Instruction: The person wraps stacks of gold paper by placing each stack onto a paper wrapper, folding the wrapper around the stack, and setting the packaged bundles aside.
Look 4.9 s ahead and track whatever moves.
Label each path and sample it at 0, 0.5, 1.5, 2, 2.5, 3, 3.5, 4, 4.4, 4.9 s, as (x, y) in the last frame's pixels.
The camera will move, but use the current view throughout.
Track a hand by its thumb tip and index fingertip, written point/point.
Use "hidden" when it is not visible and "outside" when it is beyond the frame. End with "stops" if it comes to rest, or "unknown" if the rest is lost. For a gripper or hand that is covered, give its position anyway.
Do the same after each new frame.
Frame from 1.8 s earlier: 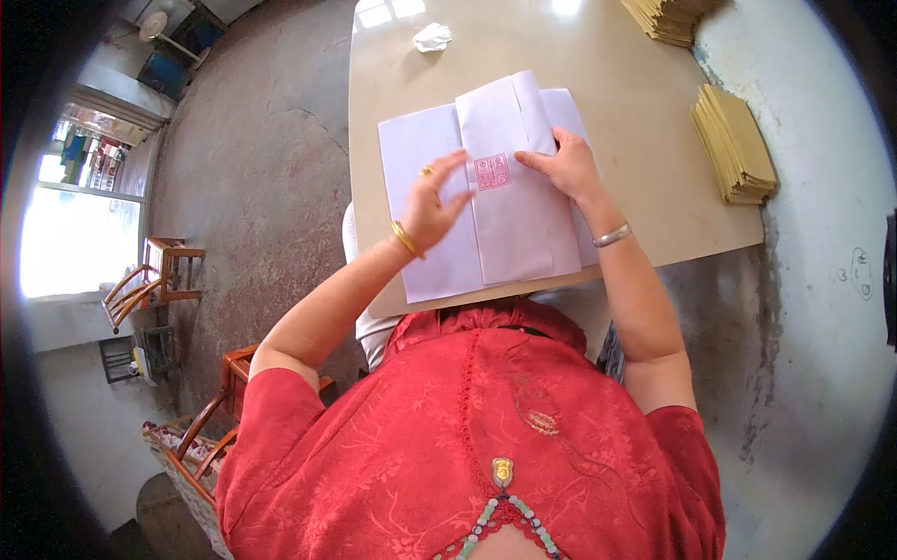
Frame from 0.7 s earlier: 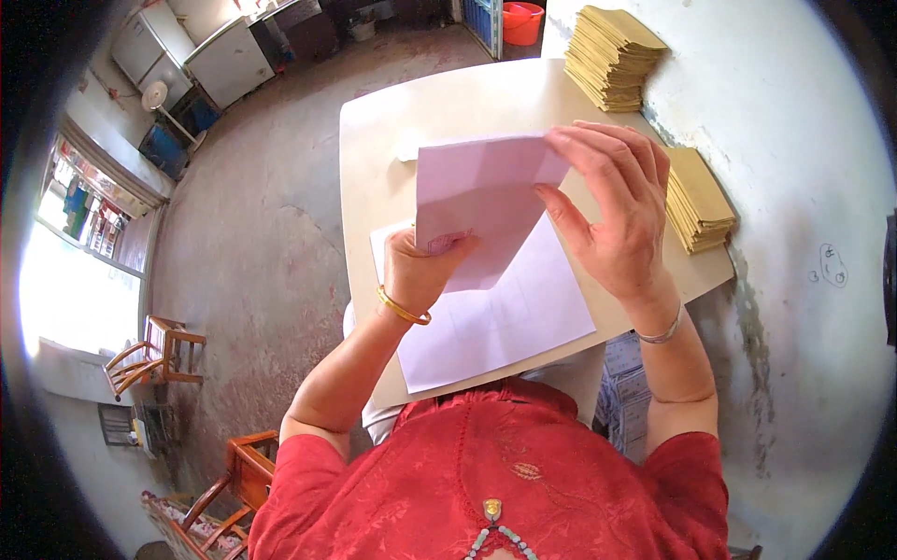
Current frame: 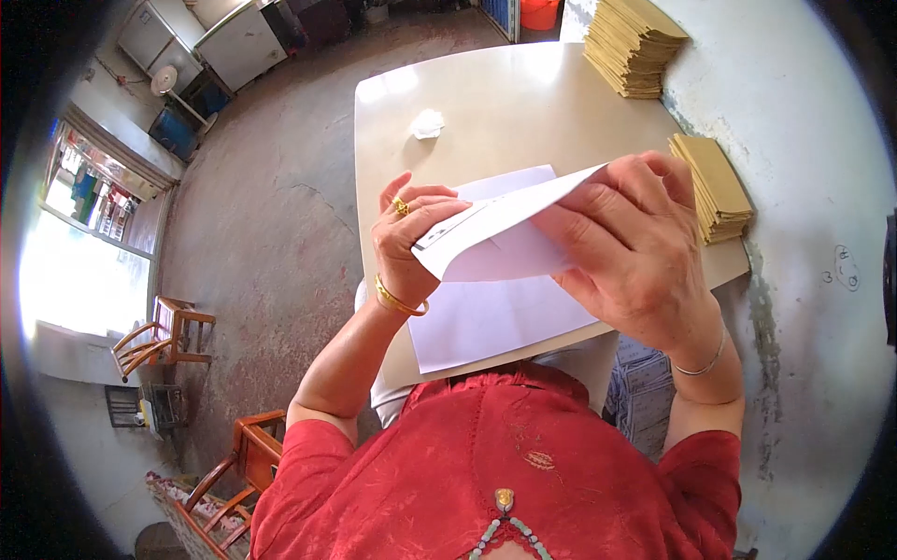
white paper-wrapped bundle with red stamp: (505, 231) (498, 243) (501, 239) (499, 239) (497, 244) (504, 238) (507, 231) (498, 204) (494, 198) (506, 205)
left hand: (469, 224)/(467, 209) (467, 228)/(466, 212) (465, 224)/(466, 212) (465, 223)/(466, 216) (468, 227)/(468, 216) (474, 234)/(473, 222) (476, 239)/(481, 232) (484, 243)/(485, 235) (491, 236)/(491, 230) (494, 239)/(491, 229)
right hand: (564, 254)/(551, 216) (544, 258)/(520, 218) (538, 262)/(512, 213) (532, 262)/(511, 219) (537, 268)/(520, 236) (545, 250)/(542, 232) (537, 243)/(542, 225) (535, 222)/(538, 212) (517, 260)/(524, 229) (495, 258)/(494, 242)

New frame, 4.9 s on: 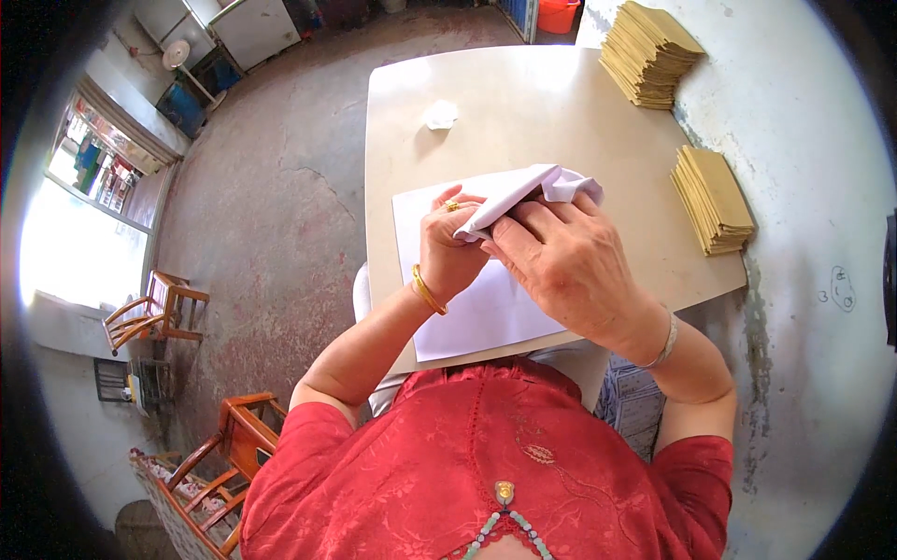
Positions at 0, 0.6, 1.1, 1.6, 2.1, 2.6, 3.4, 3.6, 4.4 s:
white paper-wrapped bundle with red stamp: (519, 199) (522, 199) (525, 219) (537, 241) (543, 264) (547, 278) (536, 292) (527, 299) (512, 295)
left hand: (502, 233)/(500, 222) (504, 238)/(499, 233) (508, 235)/(507, 220) (517, 250)/(518, 236) (518, 281)/(522, 258) (526, 288)/(533, 272) (519, 294)/(523, 281) (514, 309)/(519, 294) (501, 306)/(512, 283)
right hand: (506, 248)/(506, 233) (505, 244)/(501, 228) (569, 207)/(571, 145) (577, 229)/(548, 204) (589, 238)/(581, 230) (556, 245)/(574, 227) (585, 296)/(586, 284) (578, 307)/(577, 298) (553, 276)/(541, 263)

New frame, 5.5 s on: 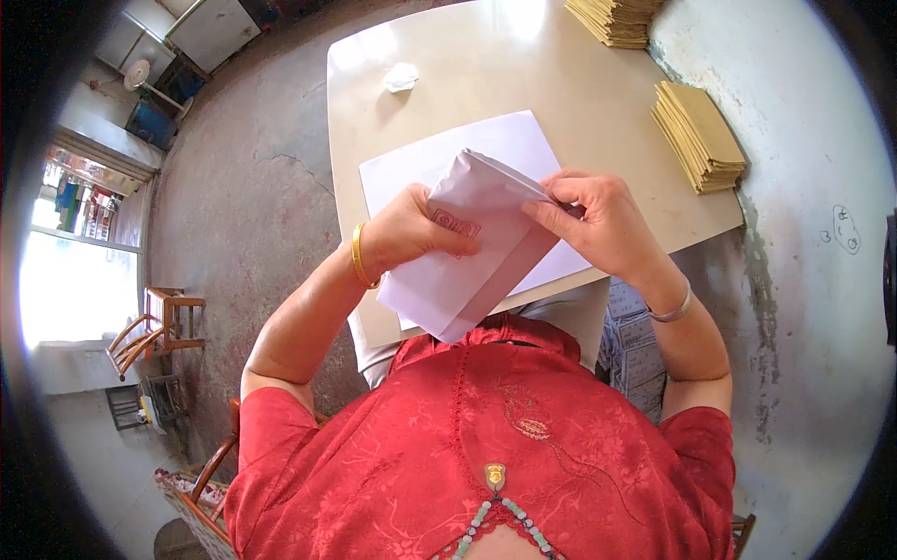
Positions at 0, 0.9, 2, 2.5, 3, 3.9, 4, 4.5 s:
white paper-wrapped bundle with red stamp: (474, 245) (465, 238) (469, 133) (513, 158) (496, 153) (490, 190) (487, 192) (490, 208)
left hand: (471, 245)/(478, 224) (483, 178)/(485, 182) (472, 158)/(476, 153) (494, 206)/(496, 194) (462, 184)/(462, 172) (455, 190)/(460, 174) stops
right hand: (532, 209)/(554, 213) (536, 226)/(531, 223) (540, 199)/(535, 176) (526, 191)/(522, 175) (567, 172)/(565, 136) (535, 221)/(530, 201) (530, 214)/(524, 192) (525, 243)/(518, 220)

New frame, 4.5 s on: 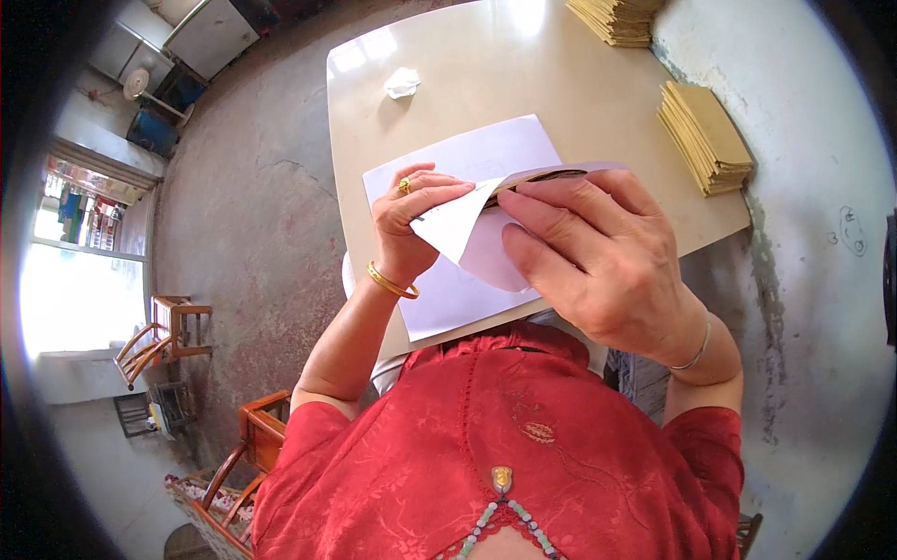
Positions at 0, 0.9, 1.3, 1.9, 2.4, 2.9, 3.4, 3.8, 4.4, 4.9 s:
white paper-wrapped bundle with red stamp: (498, 224) (507, 227) (510, 228) (510, 227) (506, 229) (500, 229) (504, 202) (482, 180) (493, 169) (499, 162)
left hand: (467, 207)/(470, 191) (466, 209)/(466, 194) (466, 209)/(467, 193) (465, 209)/(468, 194) (464, 210)/(467, 196) (472, 213)/(472, 199) (473, 216)/(479, 207) (473, 214)/(474, 206) (481, 209)/(480, 201) (472, 206)/(470, 194)
right hand: (535, 263)/(527, 239) (548, 269)/(539, 239) (554, 270)/(542, 249) (551, 275)/(543, 250) (546, 274)/(538, 250) (531, 259)/(527, 244) (536, 212)/(512, 197) (511, 179)/(498, 143) (511, 224)/(510, 200) (490, 218)/(491, 206)

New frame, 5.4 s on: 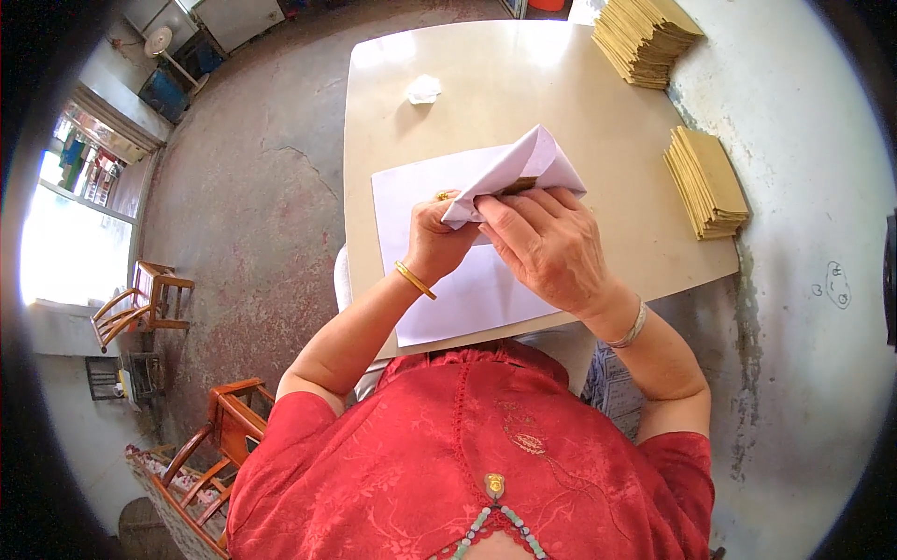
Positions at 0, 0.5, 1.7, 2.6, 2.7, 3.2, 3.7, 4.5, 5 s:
white paper-wrapped bundle with red stamp: (516, 179) (516, 188) (524, 236) (532, 274) (532, 276) (522, 279) (517, 286) (518, 299) (513, 267)
left hand: (483, 223)/(482, 217) (481, 226)/(485, 216) (496, 255)/(501, 242) (498, 283)/(507, 268) (499, 286)/(506, 271) (497, 280)/(504, 268) (493, 288)/(503, 276) (494, 301)/(501, 292) (495, 280)/(503, 266)
right hand: (492, 231)/(488, 208) (482, 239)/(487, 227) (562, 220)/(543, 179) (543, 232)/(546, 230) (538, 242)/(548, 236) (534, 244)/(530, 225) (557, 269)/(541, 252) (527, 253)/(517, 250) (543, 234)/(532, 225)

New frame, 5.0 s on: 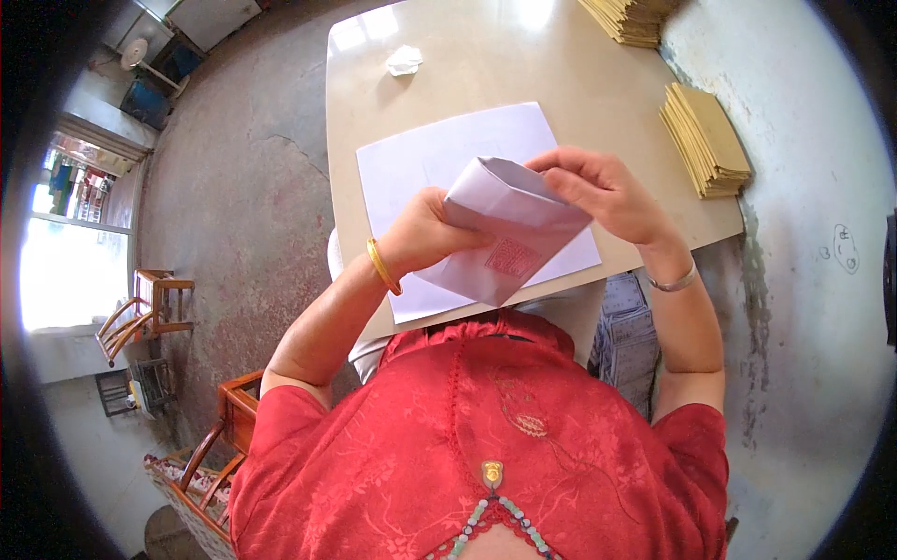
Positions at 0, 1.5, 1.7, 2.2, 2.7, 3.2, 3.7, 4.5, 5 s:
white paper-wrapped bundle with red stamp: (507, 231) (501, 190) (501, 193) (499, 190) (477, 182) (658, 305) (631, 357) hidden hidden
left hand: (489, 246)/(497, 230) (508, 276)/(534, 234) (507, 283)/(533, 237) (497, 259)/(516, 218) (442, 189)/(446, 162) (424, 168)/(429, 151) (423, 174)/(428, 158) (425, 208)/(435, 189) (418, 211)/(426, 192)
right hand: (535, 193)/(523, 185) (479, 175)/(463, 147) (474, 182)/(461, 145) (491, 156)/(485, 120) (494, 181)/(506, 169) (674, 328)/(678, 318) (603, 367)/(607, 364) (704, 153)/(718, 144) (700, 152)/(711, 149)

